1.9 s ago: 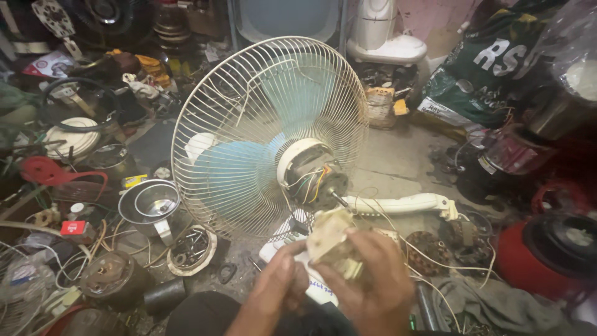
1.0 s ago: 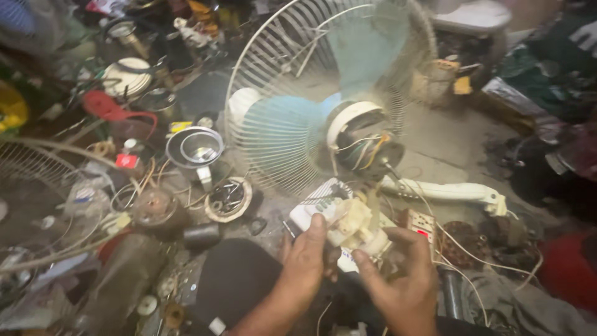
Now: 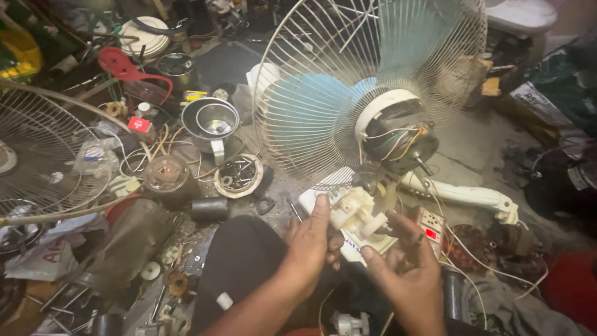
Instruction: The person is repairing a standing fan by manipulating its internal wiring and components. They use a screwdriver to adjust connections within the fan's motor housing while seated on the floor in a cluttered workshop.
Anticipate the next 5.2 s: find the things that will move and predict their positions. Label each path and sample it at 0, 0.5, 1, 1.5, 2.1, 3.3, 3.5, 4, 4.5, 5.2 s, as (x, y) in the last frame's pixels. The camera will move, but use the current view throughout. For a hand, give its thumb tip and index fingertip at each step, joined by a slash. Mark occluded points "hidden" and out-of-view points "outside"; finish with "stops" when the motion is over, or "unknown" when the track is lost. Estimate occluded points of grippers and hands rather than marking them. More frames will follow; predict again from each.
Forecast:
cream plastic gearbox: (356, 213) (382, 219) (433, 171) (420, 161) (415, 164) (416, 168) (416, 168) (424, 156) (414, 155) (413, 154)
small yellow screwdriver: hidden hidden hidden hidden hidden hidden (476, 217) (499, 173) (453, 143) (446, 142)
left hand: (317, 199)/(340, 236) (374, 227)/(368, 215) (343, 233)/(340, 226) (341, 239)/(342, 233) (331, 245)/(344, 237) (385, 214)/(393, 197) (407, 205)/(408, 183) (413, 184)/(426, 159) stops
right hand: (366, 254)/(393, 215) (372, 243)/(408, 208) (416, 190)/(452, 161) (410, 183)/(446, 152) (403, 186)/(440, 155) (408, 227)/(409, 221) (438, 205)/(440, 202) (450, 162)/(452, 159) (423, 149)/(422, 147) (425, 146)/(427, 145)

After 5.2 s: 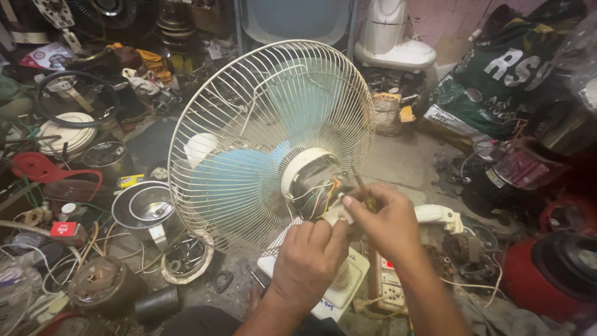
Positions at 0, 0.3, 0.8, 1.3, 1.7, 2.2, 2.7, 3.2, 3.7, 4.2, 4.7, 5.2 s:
cream plastic gearbox: (337, 213) (334, 212) (337, 212) (336, 214) (337, 213) (337, 211) (347, 211) (346, 213) (345, 211) (345, 210) (346, 211) (361, 205)
small yellow screwdriver: (365, 193) (360, 200) (364, 200) (363, 204) (364, 204) (363, 203) (369, 215) (375, 227) (364, 213) (368, 221) (363, 211) (369, 274)
left hand: (341, 241)/(343, 220) (340, 242)/(342, 221) (336, 241)/(337, 218) (336, 243)/(340, 220) (335, 241)/(338, 218) (332, 242)/(337, 216) (333, 239)/(336, 216) (334, 241)/(337, 217) (331, 242)/(337, 216) (332, 241)/(338, 215) (332, 241)/(337, 216) (325, 278)/(335, 268)
right hand: (347, 201)/(350, 199) (347, 201)/(355, 195) (351, 199)/(357, 196) (348, 200)/(356, 194) (347, 199)/(356, 197) (347, 200)/(357, 196) (380, 230)/(378, 208) (367, 229)/(373, 217) (364, 220)/(372, 210) (359, 220)/(370, 209) (363, 215)/(372, 210) (356, 283)/(358, 268)

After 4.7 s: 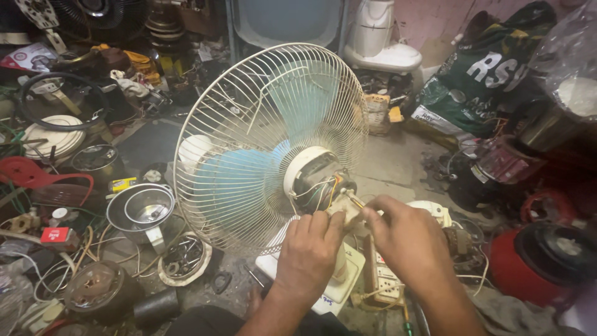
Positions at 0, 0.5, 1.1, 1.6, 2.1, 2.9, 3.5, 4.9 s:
table fan with blue blades: (285, 165) (285, 165) (285, 165) (285, 164) (279, 181) (276, 182) (275, 183) (283, 178)
cream plastic gearbox: (346, 207) (359, 198) stops
small yellow screwdriver: (363, 206) (368, 268) (360, 274) (377, 246) hidden hidden hidden (399, 223)
left hand: (335, 236)/(340, 212) (326, 273)/(334, 264) (322, 270)/(320, 242) (327, 209)/(338, 170) (346, 205)/(344, 164) (353, 209)/(347, 164) (355, 213)/(348, 167) (347, 207)/(345, 166)
right hand: (363, 211)/(371, 205) (357, 277)/(358, 263) (343, 277)/(344, 270) (358, 244)/(363, 239) (358, 217)/(360, 217) (355, 215)/(358, 215) (354, 217)/(357, 218) (391, 232)/(383, 215)

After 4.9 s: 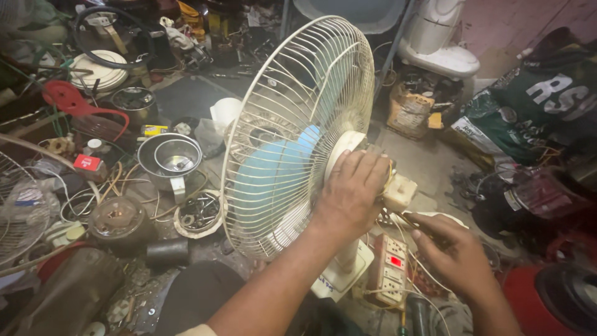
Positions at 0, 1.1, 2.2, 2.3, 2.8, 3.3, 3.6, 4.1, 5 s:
table fan with blue blades: (315, 157) (314, 155) (312, 154) (312, 153) (312, 154) (319, 146) stops
small yellow screwdriver: (424, 229) (409, 221) (409, 223) (406, 221) (405, 220) (415, 203) (408, 204) (414, 211) (412, 211)
left hand: (377, 200)/(386, 158) (374, 199)/(384, 157) (377, 200)/(386, 158) (377, 201)/(386, 158) (377, 199)/(386, 158) (384, 189)/(393, 143) (383, 194)/(392, 144) (382, 196)/(392, 146) (377, 195)/(391, 148)
right hand: (414, 236)/(409, 216) (413, 227)/(409, 219) (410, 231)/(412, 219) (411, 228)/(412, 220) (408, 228)/(407, 220) (413, 208)/(413, 206) (412, 208)/(413, 206) (411, 213)/(416, 208) (413, 213)/(413, 214)

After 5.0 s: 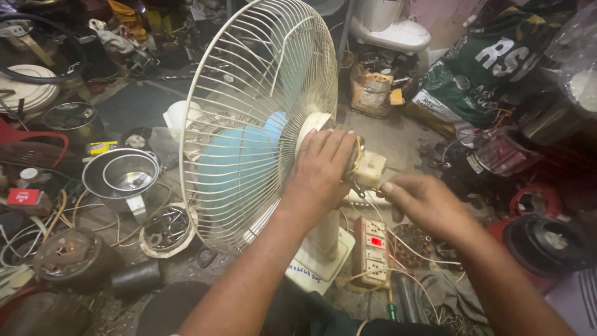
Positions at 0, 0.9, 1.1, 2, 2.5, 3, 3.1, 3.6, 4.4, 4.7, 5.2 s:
small yellow screwdriver: (382, 191) (373, 203) (372, 202) (411, 179) (395, 181) (395, 187) (381, 173) (387, 180) (376, 169) hidden hidden
thin white power cord: (420, 286) (420, 286) (420, 286) (420, 286) (420, 286) (420, 286) (420, 286) (420, 286) (420, 286) (420, 286) (428, 295)
left hand: (346, 181)/(352, 132) (352, 191)/(351, 142) (354, 191)/(349, 142) (370, 194)/(347, 134) (371, 190)/(350, 133) (372, 192)/(351, 135) (372, 192)/(351, 135) (372, 190)/(349, 135) (372, 191)/(348, 141) (375, 191)/(352, 142) (311, 219)/(286, 177)
right hand: (382, 194)/(383, 194) (376, 205)/(376, 208) (375, 205)/(377, 209) (416, 196)/(410, 179) (389, 187)/(385, 172) (389, 193)/(383, 176) (391, 189)/(384, 174) (383, 187)/(383, 172) (378, 179)/(372, 167) (379, 178)/(371, 161) (361, 279)/(362, 282)

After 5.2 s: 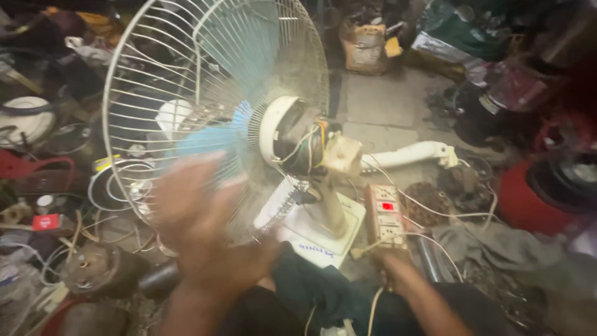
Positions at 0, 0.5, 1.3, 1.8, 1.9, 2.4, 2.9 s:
small yellow screwdriver: hidden hidden hidden hidden hidden (384, 179) (375, 161)
thin white power cord: (440, 247) (437, 231) (448, 220) stops
left hand: (271, 206)/(221, 172) (128, 231)/(152, 213) (141, 240)/(155, 225) (136, 240)/(154, 229) (137, 237)/(149, 226) (119, 257)/(137, 255) (343, 254)/(335, 225)
right hand: (370, 244)/(372, 246) (370, 234)/(377, 241) (389, 219)/(400, 220) (379, 228)/(394, 216) (382, 232)/(395, 222) (374, 192)/(376, 181) (355, 167)/(351, 143)

